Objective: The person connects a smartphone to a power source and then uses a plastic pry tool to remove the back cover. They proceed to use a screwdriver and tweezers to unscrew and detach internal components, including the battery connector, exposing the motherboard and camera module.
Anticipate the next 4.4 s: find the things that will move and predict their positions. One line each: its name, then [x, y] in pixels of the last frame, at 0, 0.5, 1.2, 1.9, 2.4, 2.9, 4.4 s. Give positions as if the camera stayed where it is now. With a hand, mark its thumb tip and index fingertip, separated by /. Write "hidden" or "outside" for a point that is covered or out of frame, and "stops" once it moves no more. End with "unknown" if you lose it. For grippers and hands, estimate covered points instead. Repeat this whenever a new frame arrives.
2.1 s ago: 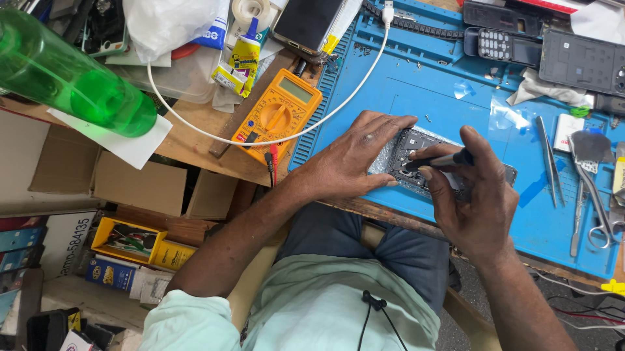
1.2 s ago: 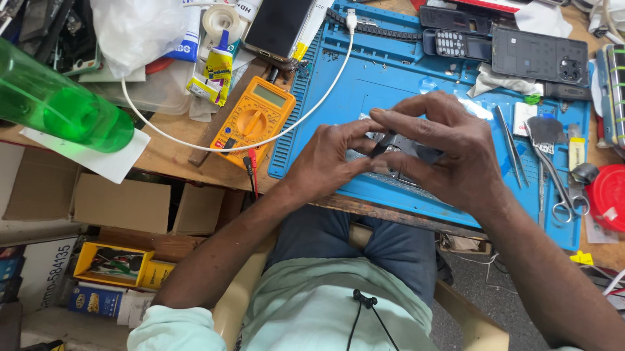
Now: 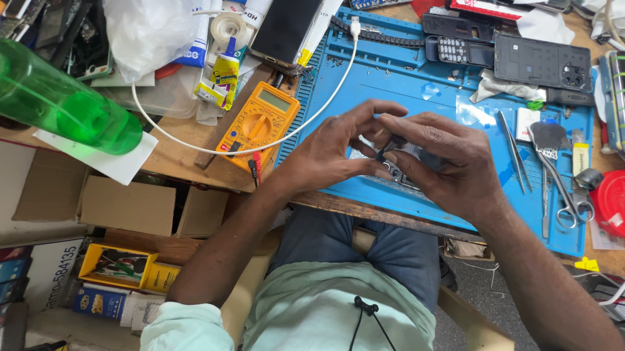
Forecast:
black precision screwdriver: [390, 145] [399, 161] [409, 154] [433, 166] [431, 160] [413, 161] [414, 141]
left hand: [383, 168]/[400, 113] [366, 155]/[380, 102] [360, 149]/[371, 133] [373, 188]/[383, 121] [373, 189]/[383, 121] [373, 188]/[383, 121] [414, 169]/[440, 109]
right hand: [391, 161]/[384, 120] [390, 174]/[389, 134] [397, 168]/[416, 120] [423, 176]/[452, 136] [422, 171]/[450, 131] [402, 172]/[412, 133] [411, 154]/[421, 125]

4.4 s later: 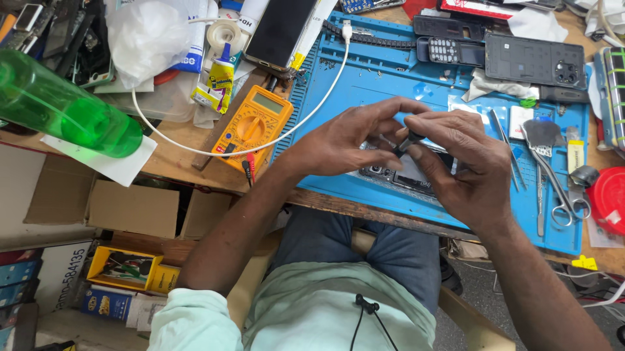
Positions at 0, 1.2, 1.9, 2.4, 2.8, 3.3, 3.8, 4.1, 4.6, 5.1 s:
black precision screwdriver: [408, 141] [451, 109] [466, 71] [516, 155] [496, 181] stops
metal tweezers: [508, 148] [508, 148] [508, 148] [510, 141] [511, 136] [617, 136] [543, 192] [496, 184] [457, 189] [452, 202]
black film flap of the smartphone: [415, 170] [415, 170] [415, 170] [415, 170] [429, 157] [390, 147] [430, 158] [430, 130] [408, 139] [412, 141]
left hand: [408, 169]/[431, 109] [385, 135]/[405, 100] [390, 108]/[401, 83] [391, 186]/[421, 113] [405, 181]/[429, 141] [357, 143]/[376, 141] [387, 144]/[408, 132] [391, 132]/[407, 123] [378, 141]/[392, 131] [386, 139]/[399, 131]
right hand: [403, 153]/[411, 124] [440, 120]/[490, 72] [452, 83]/[512, 30] [518, 171]/[529, 131] [517, 166]/[519, 142] [577, 183]/[598, 139] [486, 187]/[494, 174] [457, 177]/[459, 163] [425, 189]/[425, 173] [424, 200]/[426, 181]

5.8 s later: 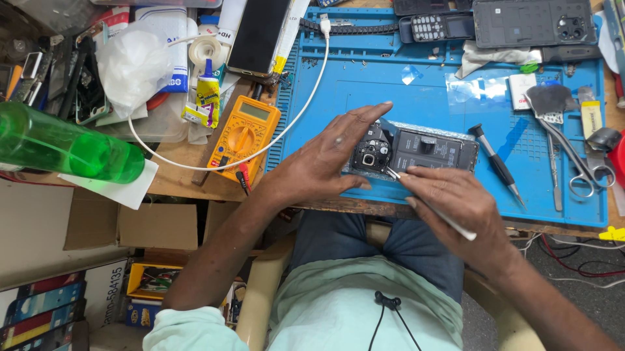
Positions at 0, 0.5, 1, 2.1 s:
metal tweezers: [431, 204] [426, 210] [418, 211] [408, 217]
black film flap of the smartphone: [388, 135] [413, 145] stops
left hand: [368, 185]/[389, 102] [369, 180]/[375, 88] [367, 181]/[376, 99] [357, 186]/[375, 112]
right hand: [411, 204]/[404, 182] [406, 206]/[402, 186] [401, 204]/[397, 187] [398, 203]/[395, 189]

